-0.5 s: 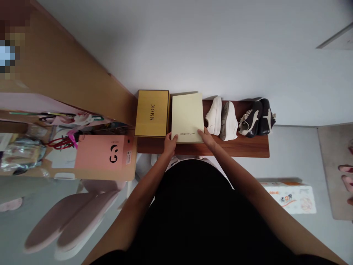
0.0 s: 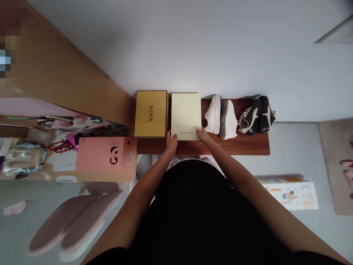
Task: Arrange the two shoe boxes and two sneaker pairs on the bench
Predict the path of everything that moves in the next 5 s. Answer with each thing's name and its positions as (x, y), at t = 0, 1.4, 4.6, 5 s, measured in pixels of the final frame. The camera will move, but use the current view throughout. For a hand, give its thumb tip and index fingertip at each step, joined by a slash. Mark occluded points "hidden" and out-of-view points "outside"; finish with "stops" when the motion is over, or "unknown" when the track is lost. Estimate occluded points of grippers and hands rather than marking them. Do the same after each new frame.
black sneaker with cream stripe: (250, 118) (250, 118) (246, 112) (245, 111)
left hand: (175, 134)/(172, 130) (219, 131)/(214, 126) (251, 127)/(250, 126) (251, 124)/(250, 124)

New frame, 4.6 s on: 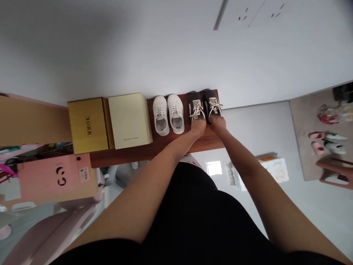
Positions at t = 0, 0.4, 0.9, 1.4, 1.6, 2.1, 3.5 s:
cream shoe box: (130, 121) (130, 121) (130, 121) (130, 121) (131, 122) (124, 130) (132, 121)
gold MMOK shoe box: (90, 126) (90, 126) (90, 126) (90, 126) (91, 127) (68, 134) (95, 126)
left hand: (201, 125)/(203, 123) (201, 122)/(202, 121) (174, 136)/(175, 138) (119, 154)/(120, 156) (92, 147)/(97, 149) (78, 158)/(75, 156) (107, 163)/(113, 156)
right hand: (212, 124)/(210, 122) (211, 123)/(210, 119) (198, 136)/(199, 133) (158, 158)/(159, 155) (137, 143)/(140, 146) (117, 152)/(130, 146) (133, 154)/(131, 151)

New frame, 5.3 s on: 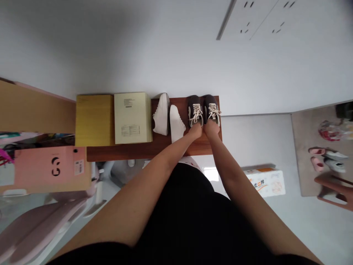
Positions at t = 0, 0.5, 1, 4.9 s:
gold MMOK shoe box: (95, 120) (95, 120) (95, 120) (86, 128)
black sneaker with cream stripe: hidden (200, 113) (198, 117) (170, 125)
black sneaker with cream stripe: (211, 110) (215, 113) (213, 115) (177, 125)
right hand: (206, 126)/(206, 126) (222, 119)/(221, 125) (221, 128)/(223, 127) (84, 142)/(108, 133)

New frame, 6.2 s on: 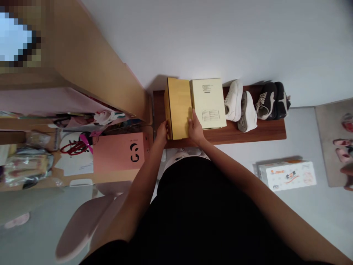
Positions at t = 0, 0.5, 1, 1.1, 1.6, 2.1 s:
gold MMOK shoe box: (179, 109) (177, 109) (172, 109) (172, 108) (173, 106) (172, 105)
right hand: (187, 119)/(190, 111) (188, 121)/(190, 113) (181, 123)/(186, 117) (182, 123)/(188, 117) (183, 120)/(191, 114) (187, 123)/(191, 115)

